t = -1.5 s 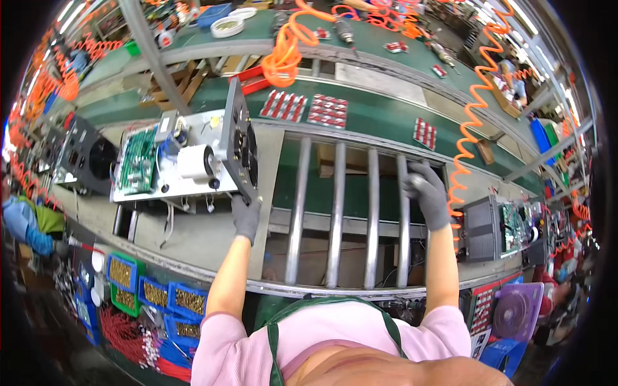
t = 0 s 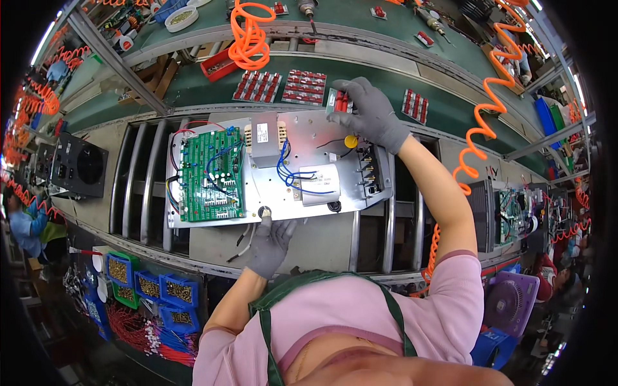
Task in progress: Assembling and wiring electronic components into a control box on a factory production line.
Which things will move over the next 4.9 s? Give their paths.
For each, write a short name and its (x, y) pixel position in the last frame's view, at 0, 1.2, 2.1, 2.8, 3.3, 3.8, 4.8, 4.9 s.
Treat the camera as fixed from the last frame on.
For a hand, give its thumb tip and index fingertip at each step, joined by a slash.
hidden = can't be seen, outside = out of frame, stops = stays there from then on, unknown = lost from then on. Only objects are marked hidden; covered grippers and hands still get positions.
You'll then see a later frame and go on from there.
open metal control box chassis: (275, 169) (302, 205) (302, 205) (287, 200) (280, 190) (291, 196) stops
grey conveyor pallet board: (304, 243) (281, 240) stops
small green circuit board with red capacitors: (340, 102) (400, 106) (400, 127) hidden hidden hidden hidden hidden
left hand: (265, 214)/(277, 208) (373, 186)/(376, 176) (412, 124)/(413, 117) (217, 247)/(223, 232) (133, 271)/(130, 269) (115, 251)/(98, 255) (146, 287)/(116, 259) (142, 292)/(117, 269)
right hand: (335, 116)/(339, 83) (411, 135)/(406, 65) (414, 134)/(408, 91) (344, 187)/(334, 179) (369, 171)/(350, 151) (328, 184)/(307, 160) (160, 275)/(169, 276) (162, 291)/(169, 294)

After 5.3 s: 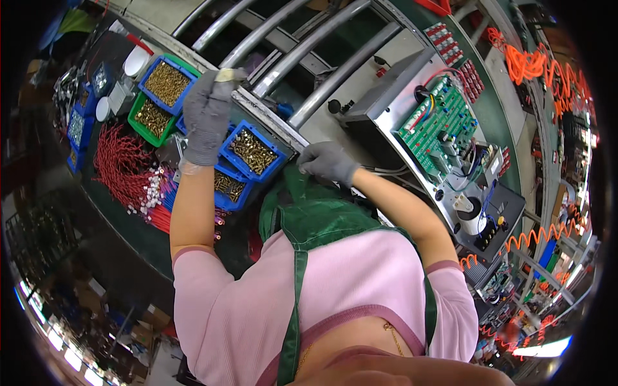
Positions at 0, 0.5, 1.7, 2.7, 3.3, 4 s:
pneumatic screwdriver: hidden hidden hidden hidden (407, 259) (520, 299)
left hand: (228, 78)/(237, 71) (160, 103)/(159, 91) (137, 96)/(141, 92) outside (485, 205)/(468, 201) (473, 269)/(479, 259)
right hand: (304, 166)/(303, 162) (289, 145)/(273, 138) (388, 203)/(385, 193) (380, 253)/(384, 252) (403, 256)/(406, 258) (508, 305)/(530, 274)

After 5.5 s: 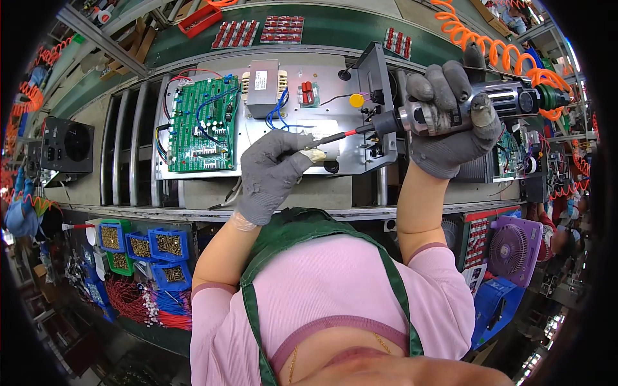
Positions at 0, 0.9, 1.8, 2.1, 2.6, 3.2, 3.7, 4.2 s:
small green circuit board with red capacitors: (308, 93) (308, 93) (316, 86) (319, 85) (316, 84) (316, 85) (316, 85) hidden
pneumatic screwdriver: (468, 108) (450, 37) (379, 13) (377, 13) (389, 20) (367, 18) (363, 22) (350, 25)
left hand: (311, 156)/(309, 145) (319, 94)/(315, 66) (303, 90)/(299, 81) (305, 85)/(303, 81) (307, 91)/(304, 77) (307, 85)/(304, 76) (312, 87)/(305, 79) (315, 91)/(311, 71)
right hand: (487, 117)/(471, 42) (451, 35)/outside (352, 21)/(344, 23) (349, 23)/(341, 25) (366, 28)/(356, 25) (342, 28)/(334, 24) (332, 33)/(322, 30) (313, 49)/(311, 30)

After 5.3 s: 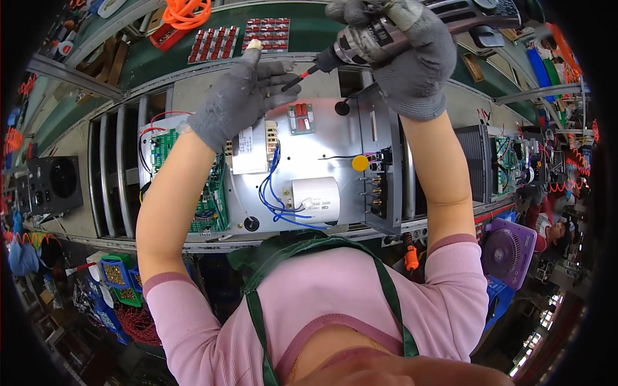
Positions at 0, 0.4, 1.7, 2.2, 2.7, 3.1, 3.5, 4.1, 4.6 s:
pneumatic screwdriver: (410, 31) (425, 19) (440, 28) (426, 29) (327, 24) (323, 25) (322, 26) (304, 28) (297, 27)
left hand: (255, 42)/(286, 69) (270, 73)/(283, 69) (286, 96)/(284, 81) (287, 96)/(281, 86) (284, 137)/(277, 122) (284, 118)/(282, 116) (285, 115)/(286, 112) (284, 114)/(282, 114) (284, 115)/(279, 117)
right hand: outside (408, 3)/outside (427, 12)/(400, 1) (408, 15)/outside (292, 43)/(293, 13) (286, 43)/(289, 8) (285, 44)/(287, 8) (268, 64)/(263, 32) (263, 68)/(253, 32)

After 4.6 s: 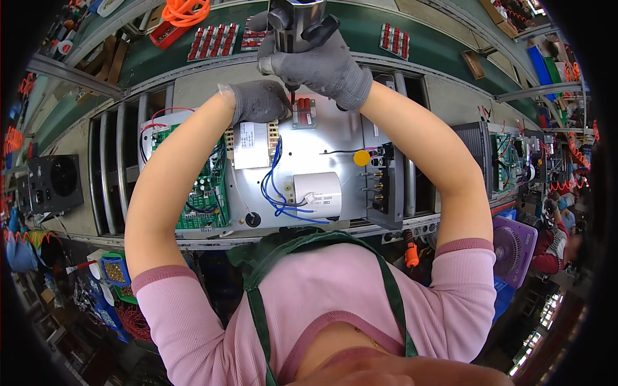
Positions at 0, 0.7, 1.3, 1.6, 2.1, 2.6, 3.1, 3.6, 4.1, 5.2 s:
pneumatic screwdriver: (297, 24) (519, 222) hidden hidden hidden hidden hidden hidden hidden hidden
red-handled paste brush: (82, 264) (82, 264) (82, 264) (82, 264) (82, 264) (82, 264) (75, 261) (84, 271) (79, 260) (93, 240)
left hand: (285, 111)/(280, 114) (285, 105)/(283, 100) (235, 160)/(237, 133) (173, 244)/(165, 235) (175, 311)/(172, 311) (185, 308)/(183, 309) stops
right hand: (264, 64)/(254, 29) (544, 250)/(549, 159) (381, 227)/(378, 224) (376, 215)/(373, 213) (313, 221)/(315, 215) (118, 264)/(111, 264) (86, 260)/(84, 258) (91, 276)/(91, 268) (82, 261)/(86, 259) (90, 236)/(94, 237)

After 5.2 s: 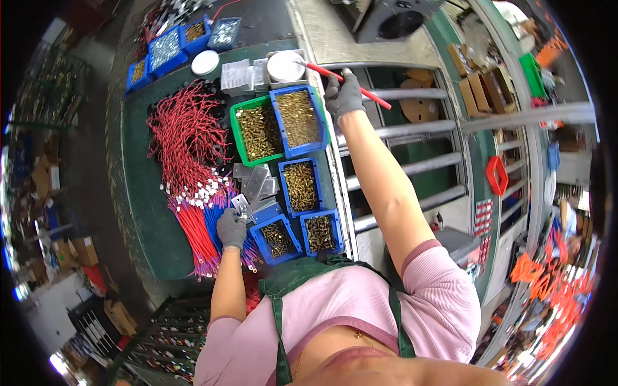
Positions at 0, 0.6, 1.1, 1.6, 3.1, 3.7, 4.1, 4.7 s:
red-handled paste brush: (343, 81) (546, 275) (475, 366) (468, 362) (477, 357) (493, 346) (472, 349) (464, 354)
small square metal component: (239, 204) (213, 182) hidden hidden hidden (256, 173) (241, 170) (484, 302)
left hand: (244, 218)/(236, 214) (222, 188)/(221, 185) (414, 244)/(416, 229) (436, 334)/(443, 337) (437, 333)/(439, 333) (263, 189)/(240, 177) (251, 159)/(247, 154) (460, 313)/(477, 301)
right hand: (343, 72)/(338, 76) (562, 290)/(552, 289) (480, 371)/(479, 363) (468, 351)/(465, 347) (480, 351)/(480, 346) (496, 335)/(501, 328) (475, 344)/(482, 337) (462, 347)/(467, 347)

